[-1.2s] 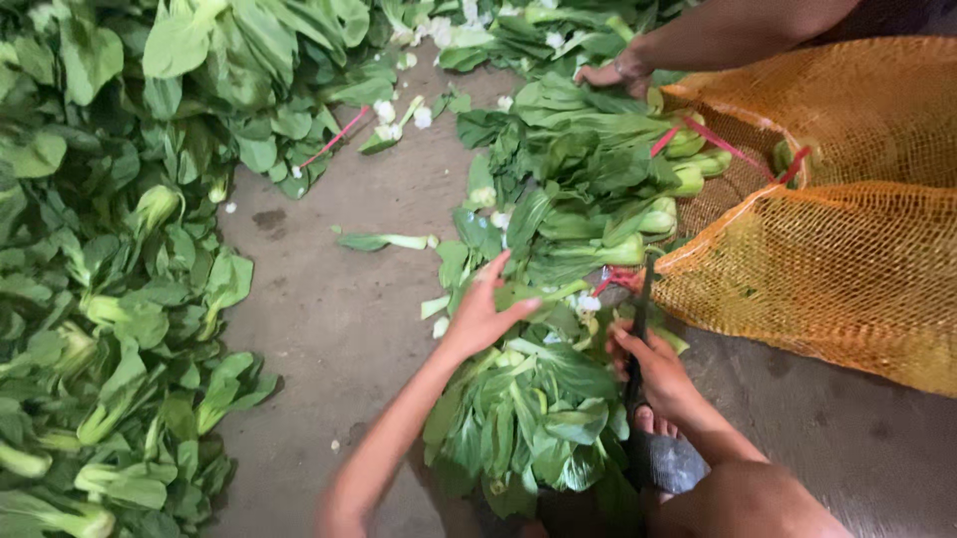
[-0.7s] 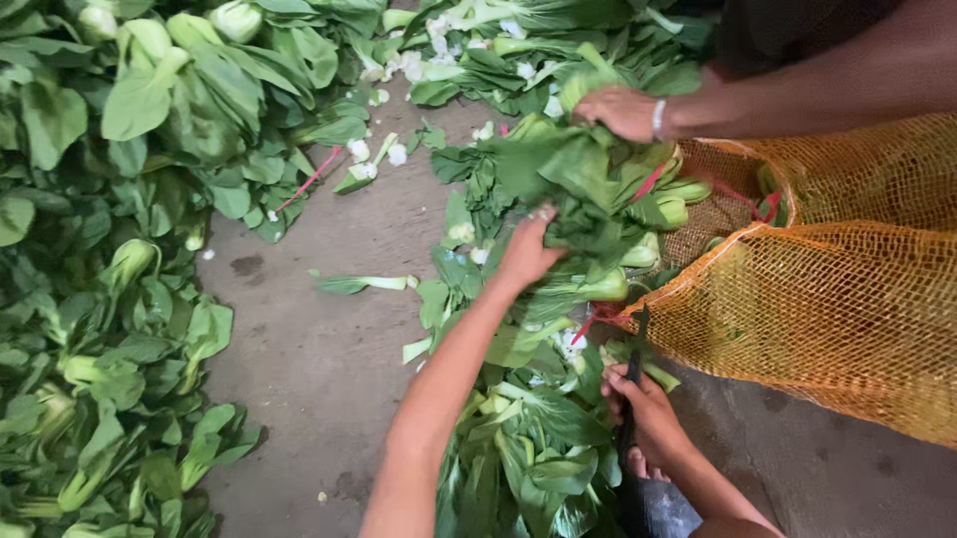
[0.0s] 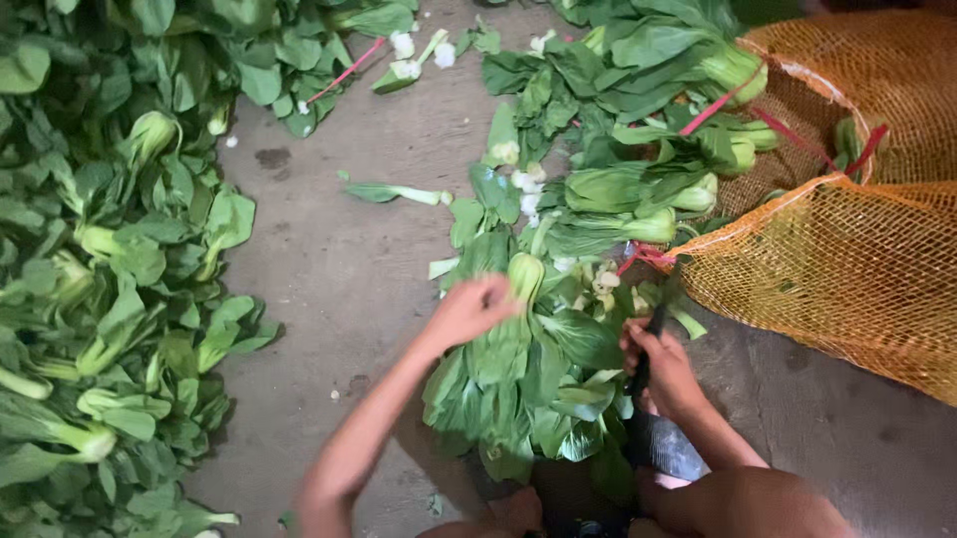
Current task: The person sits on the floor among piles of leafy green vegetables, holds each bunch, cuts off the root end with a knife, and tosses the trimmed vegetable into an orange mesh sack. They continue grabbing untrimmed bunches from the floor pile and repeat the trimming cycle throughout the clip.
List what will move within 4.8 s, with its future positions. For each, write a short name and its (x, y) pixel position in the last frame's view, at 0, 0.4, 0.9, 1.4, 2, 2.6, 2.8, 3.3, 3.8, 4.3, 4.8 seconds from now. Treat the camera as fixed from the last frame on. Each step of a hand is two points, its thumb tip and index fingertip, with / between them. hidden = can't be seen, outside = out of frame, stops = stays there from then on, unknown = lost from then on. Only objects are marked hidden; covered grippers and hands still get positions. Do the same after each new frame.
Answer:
black-handled knife: (655, 329) (652, 313) (583, 325) (579, 349) (590, 348) (675, 299) (726, 295) (717, 313) (711, 316) (610, 326) (594, 340)
bok choy head with pale green stalks: (505, 321) (520, 316) (528, 338) (542, 353) (545, 364) (620, 372) (655, 376) (657, 395) (653, 390) (604, 376) (592, 385)
bok choy head with thick base: (616, 230) (616, 230) (616, 230) (616, 230) (616, 230) (616, 230) (616, 230) (630, 227) (598, 259) (552, 317) (553, 323)
left hand: (519, 318)/(500, 301) (541, 298)/(517, 261) (554, 369)/(542, 305) (571, 384)/(555, 336) (574, 398)/(564, 344) (591, 340)/(603, 316) (599, 310)/(593, 303) (628, 258)/(642, 221) (590, 285)/(591, 240) (582, 360)/(565, 295) (580, 363)/(547, 296)
right hand: (637, 329)/(629, 328) (630, 327)/(622, 321) (596, 335)/(607, 332) (585, 362)/(612, 348) (597, 357)/(618, 344) (658, 334)/(634, 308) (737, 324)/(679, 306) (693, 377)/(661, 331) (672, 384)/(661, 328) (591, 382)/(611, 330) (582, 386)/(597, 338)

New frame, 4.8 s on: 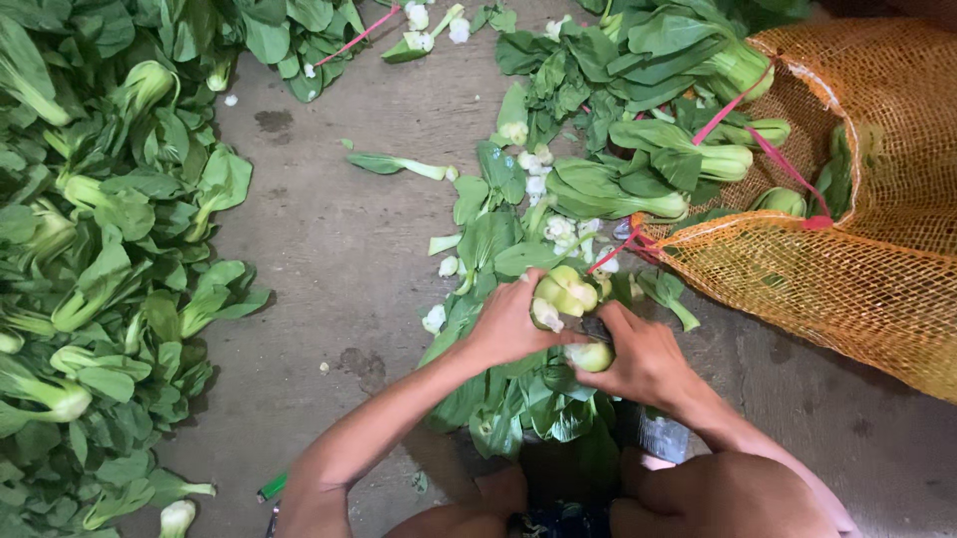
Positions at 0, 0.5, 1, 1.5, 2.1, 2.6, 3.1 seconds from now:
black-handled knife: (594, 323) (599, 323) (658, 297) (669, 270) (714, 240) (630, 236) (646, 298)
bok choy head with pale green stalks: (589, 366) (596, 361) (610, 380) (621, 334) (676, 304) (604, 299) (471, 300)
bok choy head with thick base: (558, 302) (559, 319) (583, 337) (570, 304) (622, 288) (569, 302) (452, 262)
left hand: (580, 344)/(549, 278) (577, 368)/(553, 292) (589, 351)/(569, 292) (602, 294)/(563, 262) (518, 267)/(496, 261) (597, 352)/(595, 298) (413, 262)/(434, 250)
right hand: (580, 367)/(597, 320) (587, 365)/(609, 318) (641, 372)/(625, 314) (645, 319)/(632, 275) (710, 270)/(676, 238) (612, 271)/(597, 259) (633, 292)/(624, 302)

